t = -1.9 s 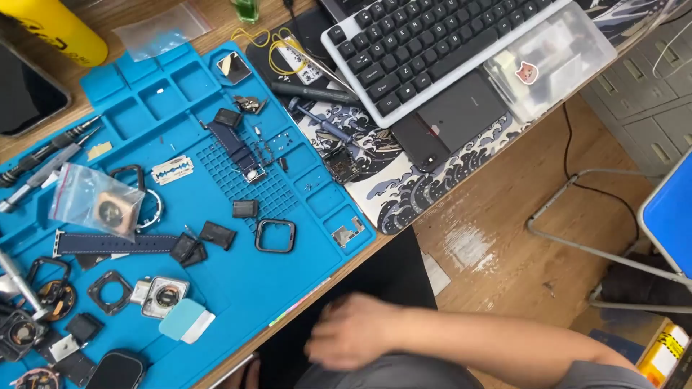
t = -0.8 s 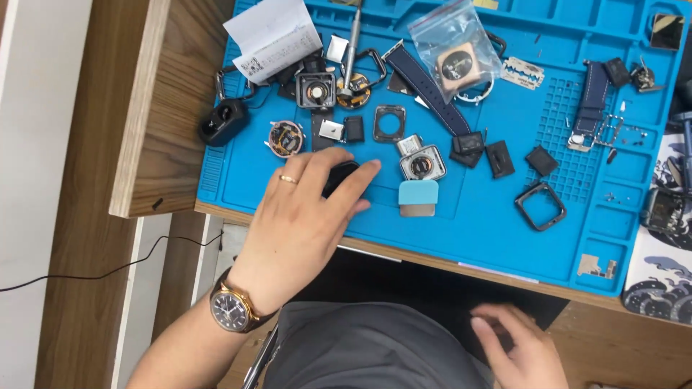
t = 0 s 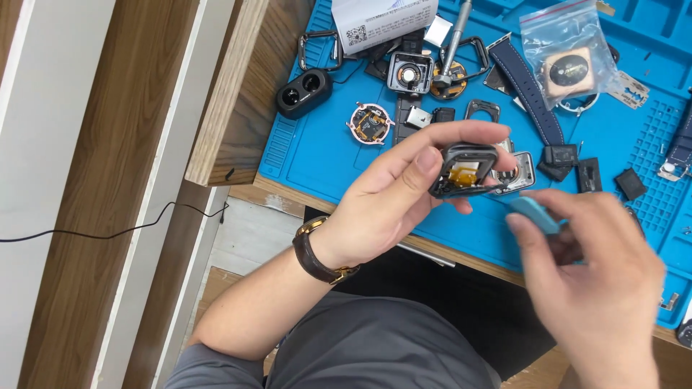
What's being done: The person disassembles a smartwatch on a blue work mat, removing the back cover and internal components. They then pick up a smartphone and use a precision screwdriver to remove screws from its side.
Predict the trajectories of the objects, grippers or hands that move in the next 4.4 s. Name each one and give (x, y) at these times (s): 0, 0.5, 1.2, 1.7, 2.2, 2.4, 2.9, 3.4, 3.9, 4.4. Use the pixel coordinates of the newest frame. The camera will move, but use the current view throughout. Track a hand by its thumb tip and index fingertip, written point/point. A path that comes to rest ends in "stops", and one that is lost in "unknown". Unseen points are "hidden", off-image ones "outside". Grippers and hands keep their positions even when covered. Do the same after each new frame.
black smartwatch with wired back cover: (465, 171) (472, 222) (485, 265) (489, 264) (503, 272) (516, 279) (500, 262) (480, 246) (491, 248) (490, 249)
teal pry tool with metal blade: (535, 215) (684, 187) (684, 187) (684, 187) (684, 187) (684, 187) (684, 187) (684, 187) hidden hidden
left hand: (435, 155)/(500, 134) (443, 200)/(509, 192) (463, 262)/(526, 197) (499, 301)/(521, 258) (522, 313)/(546, 259) (529, 315)/(553, 253) (496, 283)/(511, 239) (477, 266)/(482, 204) (496, 258)/(498, 211) (492, 248)/(492, 218)
right hand: (519, 214)/(539, 191) (476, 265)/(513, 247) (489, 275)/(508, 271) (506, 285)/(503, 237) (519, 283)/(514, 279) (526, 283)/(517, 273) (515, 263)/(522, 279) (511, 256)/(511, 262) (512, 263)/(507, 264) (514, 261)/(504, 286)

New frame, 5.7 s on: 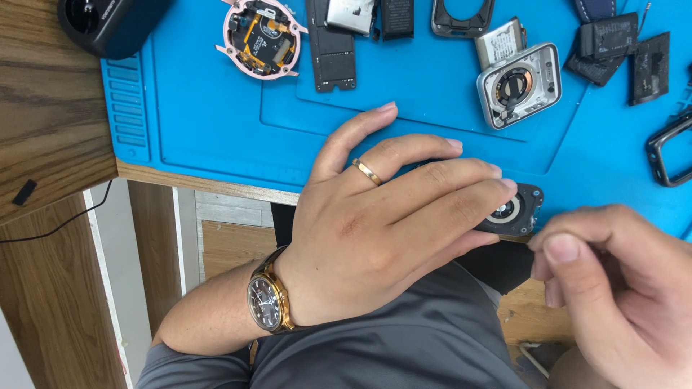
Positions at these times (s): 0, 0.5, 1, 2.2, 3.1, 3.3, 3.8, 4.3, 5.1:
black smartwatch with wired back cover: (504, 210) (491, 199) (526, 210) (516, 213) (509, 215) (507, 215) (525, 214) (511, 215) (503, 216)
left hand: (498, 219)/(503, 192) (497, 208)/(502, 206) (506, 220)/(515, 198) (509, 224)/(517, 201) (504, 225)/(512, 202) (498, 230)/(510, 201) (498, 231)/(506, 201) (500, 230)/(510, 196) (496, 231)/(518, 177)
right hand: (555, 233)/(534, 247) (620, 282)/(610, 285) (645, 281)/(650, 290) (515, 229)/(524, 233) (532, 218)/(525, 212) (531, 219)/(523, 233) (542, 219)/(534, 239) (536, 237)/(528, 227) (537, 253)/(531, 221)

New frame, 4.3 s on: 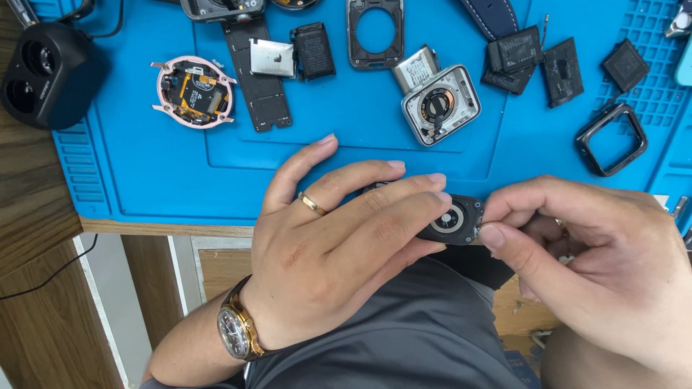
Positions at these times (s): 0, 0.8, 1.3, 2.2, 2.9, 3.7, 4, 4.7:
black smartwatch with wired back cover: (446, 219) (438, 222) (428, 213) (432, 211) (441, 215) (428, 211) (426, 211) (418, 203)
left hand: (442, 234)/(439, 202) (439, 234)/(442, 184) (426, 241)/(410, 177) (285, 298)/(322, 184) (299, 230)/(357, 196) (298, 144)/(318, 172) (277, 143)/(304, 177) (402, 321)/(407, 323)
right hand: (488, 233)/(480, 225) (490, 249)/(482, 219) (500, 216)/(500, 192) (509, 224)/(515, 209) (521, 231)/(518, 214) (513, 226)/(509, 212) (509, 222)/(500, 211) (445, 366)/(442, 307)

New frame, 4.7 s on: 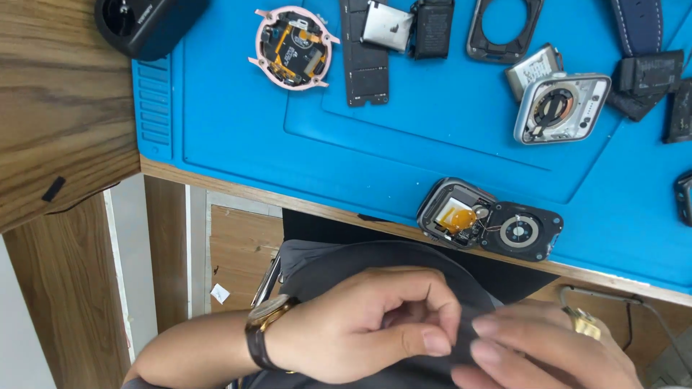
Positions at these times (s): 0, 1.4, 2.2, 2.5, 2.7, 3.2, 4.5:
left hand: (446, 336)/(446, 339) (463, 307)/(484, 303) (457, 327)/(476, 298) (438, 339)/(463, 300) (419, 318)/(449, 300) (407, 313)/(434, 306) (534, 234)/(617, 220)
right hand: (464, 383)/(478, 327) (469, 314)/(493, 304) (467, 307)/(486, 296) (457, 315)/(478, 292) (449, 321)/(461, 291) (429, 326)/(440, 295) (614, 207)/(626, 204)

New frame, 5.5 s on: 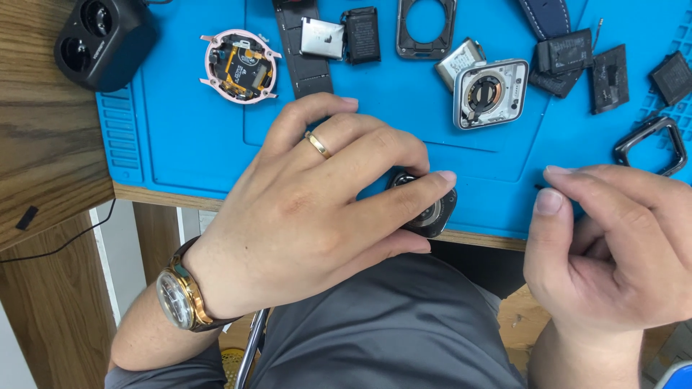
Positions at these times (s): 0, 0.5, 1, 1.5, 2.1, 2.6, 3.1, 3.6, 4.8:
black smartwatch with wired back cover: (426, 205) (450, 214) (426, 220) (431, 197) (438, 190) (440, 190) (439, 192) (441, 197) (438, 201)
tiny black watch part: (538, 187) (538, 187) (538, 187) (538, 187) (538, 187) (538, 187) (538, 187) (527, 191) (513, 191)
left hand: (431, 228)/(440, 182) (469, 221)/(449, 164) (468, 195)/(417, 153) (422, 136)/(424, 133) (411, 130)/(432, 121) (407, 130)/(429, 114) (403, 134)/(428, 118) (409, 142)/(434, 123) (432, 181)/(431, 143)
right hand: (554, 181)/(558, 175) (561, 186)/(560, 175) (570, 189)/(571, 171) (568, 188)/(566, 171) (569, 191)/(565, 177) (592, 197)/(586, 180) (543, 193)/(555, 191) (539, 196)/(549, 192) (535, 181)/(546, 193)

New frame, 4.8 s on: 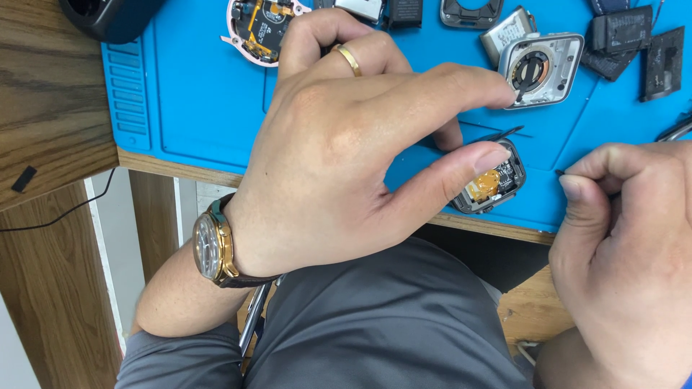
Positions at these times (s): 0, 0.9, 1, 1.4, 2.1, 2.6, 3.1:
black smartwatch with wired back cover: (489, 175) (505, 161) (503, 166) (513, 159) (524, 174) stops
tiny black watch part: (559, 172) (558, 169) (559, 168) (565, 167) (579, 168) (564, 188) hidden
left hand: (500, 145)/(502, 99) (518, 175)/(512, 157) (509, 178)/(521, 170) (542, 204)/(556, 150) (536, 194)/(540, 138) (507, 151)/(541, 110) (501, 154)/(532, 125)
right hand: (581, 163)/(592, 177) (579, 163)/(585, 173) (575, 170)/(584, 180) (573, 173)/(583, 176) (579, 175)/(587, 168) (571, 186)/(580, 183) (612, 189)/(598, 189)

